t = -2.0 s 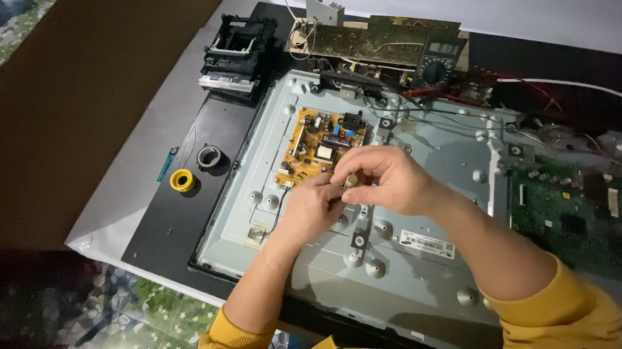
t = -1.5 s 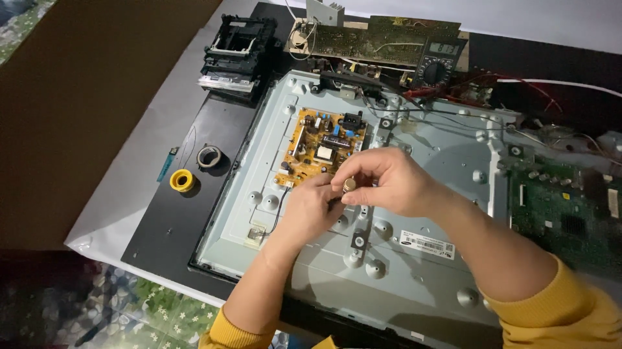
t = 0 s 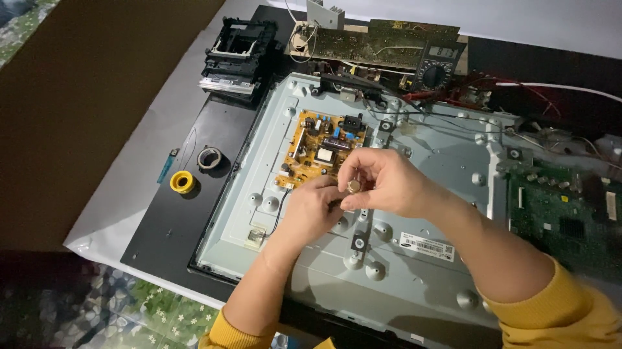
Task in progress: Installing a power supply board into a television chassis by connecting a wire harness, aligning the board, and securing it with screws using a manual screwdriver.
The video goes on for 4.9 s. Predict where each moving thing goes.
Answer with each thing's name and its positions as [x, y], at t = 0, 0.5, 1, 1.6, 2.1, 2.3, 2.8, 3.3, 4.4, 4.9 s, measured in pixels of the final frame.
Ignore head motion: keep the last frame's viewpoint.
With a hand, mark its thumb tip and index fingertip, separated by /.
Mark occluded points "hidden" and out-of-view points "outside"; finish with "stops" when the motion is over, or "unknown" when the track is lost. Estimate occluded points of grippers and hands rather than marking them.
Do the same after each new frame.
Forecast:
right hand: [341, 208]/[345, 186] [342, 205]/[346, 185] [344, 187]/[337, 176] [345, 198]/[350, 188] [345, 189]/[341, 188] [347, 186]/[341, 187] [345, 193]/[345, 185] [345, 195]/[342, 190] [343, 202]/[340, 187] [346, 202]/[338, 189]

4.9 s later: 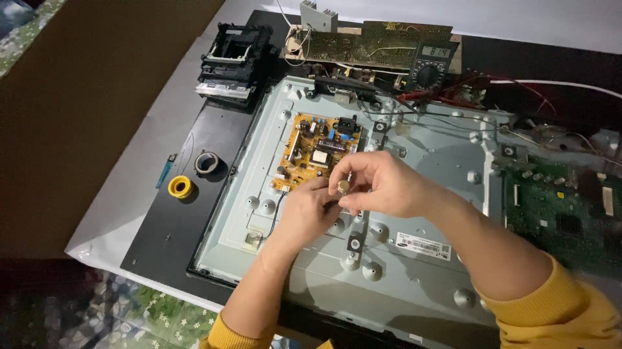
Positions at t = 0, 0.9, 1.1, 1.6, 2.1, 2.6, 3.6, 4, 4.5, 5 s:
clear-handled screwdriver with brass cap: [343, 188] [344, 188] [344, 185] [351, 185] [345, 178] [347, 180] [342, 181] [344, 176] [345, 173] [357, 179]
right hand: [343, 203]/[336, 189] [341, 200]/[333, 195] [341, 200]/[333, 192] [338, 205]/[343, 189] [341, 196]/[333, 183] [335, 199]/[347, 184] [345, 192]/[330, 175] [340, 188]/[333, 173] [345, 186]/[335, 172] [352, 189]/[352, 187]

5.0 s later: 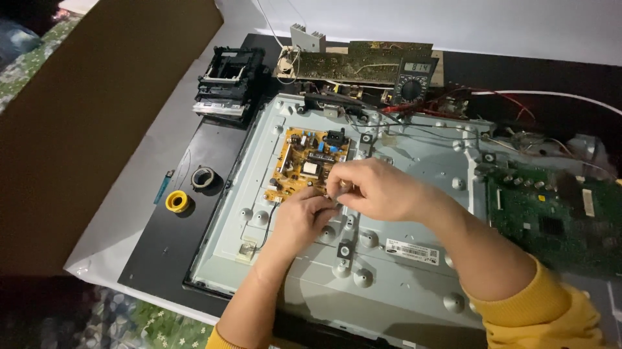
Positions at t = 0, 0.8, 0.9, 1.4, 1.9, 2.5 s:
clear-handled screwdriver with brass cap: [342, 189] [339, 195] [338, 193] [343, 185] [425, 232] [366, 249]
left hand: [334, 214]/[329, 212] [332, 214]/[322, 215] [333, 213]/[321, 216] [333, 221]/[327, 216] [325, 265]/[328, 251] [334, 273]/[329, 257]
right hand: [338, 199]/[338, 197] [327, 206]/[330, 198] [324, 203]/[327, 191] [342, 197]/[331, 175] [416, 249]/[408, 230] [370, 261]/[354, 247]

